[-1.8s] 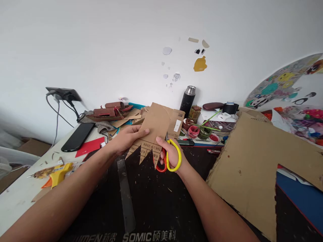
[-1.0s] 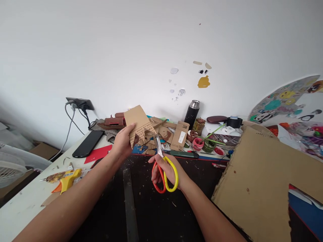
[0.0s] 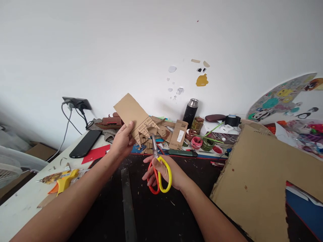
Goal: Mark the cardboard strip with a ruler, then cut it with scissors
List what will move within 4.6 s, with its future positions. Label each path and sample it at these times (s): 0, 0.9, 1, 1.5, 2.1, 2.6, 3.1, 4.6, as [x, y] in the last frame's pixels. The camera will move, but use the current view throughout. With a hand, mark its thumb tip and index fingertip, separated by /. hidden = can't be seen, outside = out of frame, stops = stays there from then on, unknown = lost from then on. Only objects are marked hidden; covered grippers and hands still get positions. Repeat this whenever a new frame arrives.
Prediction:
cardboard strip with zigzag end: [134, 117] [136, 120] [136, 120] [138, 120] [143, 123] [143, 124] [143, 125] [132, 119]
left hand: [137, 119]/[132, 127] [135, 121]/[132, 129] [135, 121]/[132, 129] [137, 123]/[135, 127] [144, 127]/[143, 128] [144, 128]/[143, 128] [145, 130]/[144, 132] [133, 121]/[131, 124]
right hand: [153, 157]/[143, 162] [154, 161]/[141, 161] [153, 157]/[142, 162] [149, 154]/[146, 161] [148, 154]/[146, 161] [149, 153]/[148, 161] [149, 154]/[150, 162] [142, 159]/[147, 167]

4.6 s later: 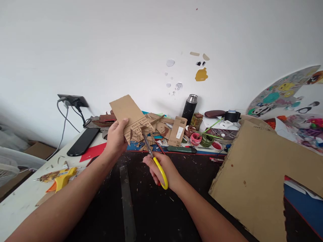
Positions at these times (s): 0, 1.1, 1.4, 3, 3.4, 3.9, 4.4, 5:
cardboard strip with zigzag end: [130, 116] [138, 120] [138, 119] hidden [123, 113] [126, 131] [140, 132] [151, 127]
red and yellow scissors: [155, 162] [156, 161] [156, 160] [154, 164] [160, 160] [162, 160] [170, 153] [173, 151]
left hand: [130, 118]/[128, 121] [139, 123]/[138, 123] [138, 122]/[138, 122] unknown
right hand: [141, 157]/[145, 164] [142, 156]/[146, 163] [145, 154]/[145, 162] [145, 155]/[142, 163] [154, 144]/[147, 153] [155, 143]/[149, 154] [163, 140]/[163, 148] [165, 138]/[166, 146]

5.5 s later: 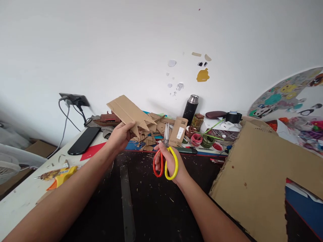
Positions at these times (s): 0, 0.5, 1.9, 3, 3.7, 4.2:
cardboard strip with zigzag end: [131, 114] [127, 112] [137, 119] [145, 123] stops
red and yellow scissors: [166, 155] [152, 169] [153, 167] [156, 165] stops
left hand: [137, 122]/[136, 120] [127, 115]/[125, 118] [138, 121]/[137, 122] [147, 126]/[144, 130] [149, 127]/[146, 129] [149, 128]/[145, 129]
right hand: [159, 141]/[154, 149] [145, 164]/[137, 167] [143, 158]/[139, 167] [147, 152]/[142, 165] [146, 151]/[143, 165] [145, 152]/[145, 166]

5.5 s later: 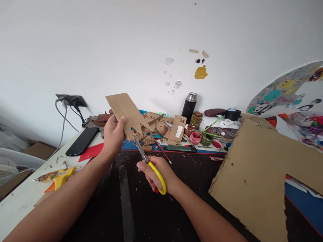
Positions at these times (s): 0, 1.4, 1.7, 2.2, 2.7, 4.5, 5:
cardboard strip with zigzag end: hidden [130, 117] [132, 118] [137, 121] [133, 118] hidden [142, 125]
red and yellow scissors: [150, 168] [152, 166] [153, 166] [155, 164] [152, 165] [153, 163] [154, 162]
right hand: [134, 162]/[140, 171] [138, 158]/[140, 167] [140, 156]/[141, 165] [141, 154]/[143, 163] [137, 157]/[143, 166] stops

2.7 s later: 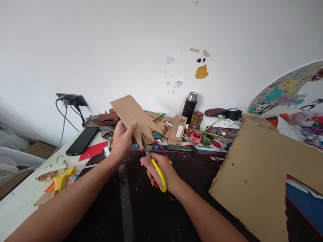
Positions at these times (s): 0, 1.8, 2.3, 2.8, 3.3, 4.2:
cardboard strip with zigzag end: [133, 118] hidden [143, 125] [142, 124] [127, 116] [129, 114]
red and yellow scissors: [152, 165] [154, 162] [154, 162] [153, 162] [147, 171] [157, 162]
right hand: [137, 157]/[144, 166] [139, 155]/[145, 166] [139, 156]/[144, 166] [138, 156]/[144, 166] [130, 168]/[141, 173] [143, 153]/[147, 159]

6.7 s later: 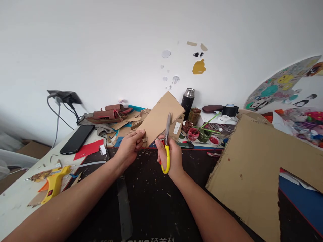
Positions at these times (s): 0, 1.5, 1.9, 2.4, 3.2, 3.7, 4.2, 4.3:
cardboard strip with zigzag end: [161, 118] [159, 128] [158, 128] [160, 129] [158, 129] [160, 128] [159, 131] [159, 131]
red and yellow scissors: [166, 149] [176, 146] [175, 147] [177, 146] [178, 144] [178, 144] [175, 146] [175, 146]
left hand: [148, 131]/[140, 137] [144, 130]/[142, 133] [140, 131]/[142, 131] [141, 132]/[142, 133] [135, 124]/[132, 132] [141, 131]/[142, 131] [140, 134]/[140, 136] [139, 134]/[139, 136]
right hand: [155, 140]/[156, 140] [170, 130]/[169, 138] [170, 129]/[168, 136] [173, 128]/[170, 133] [174, 127]/[173, 139] [174, 128]/[173, 139] [168, 130]/[169, 138] [169, 129]/[169, 138]

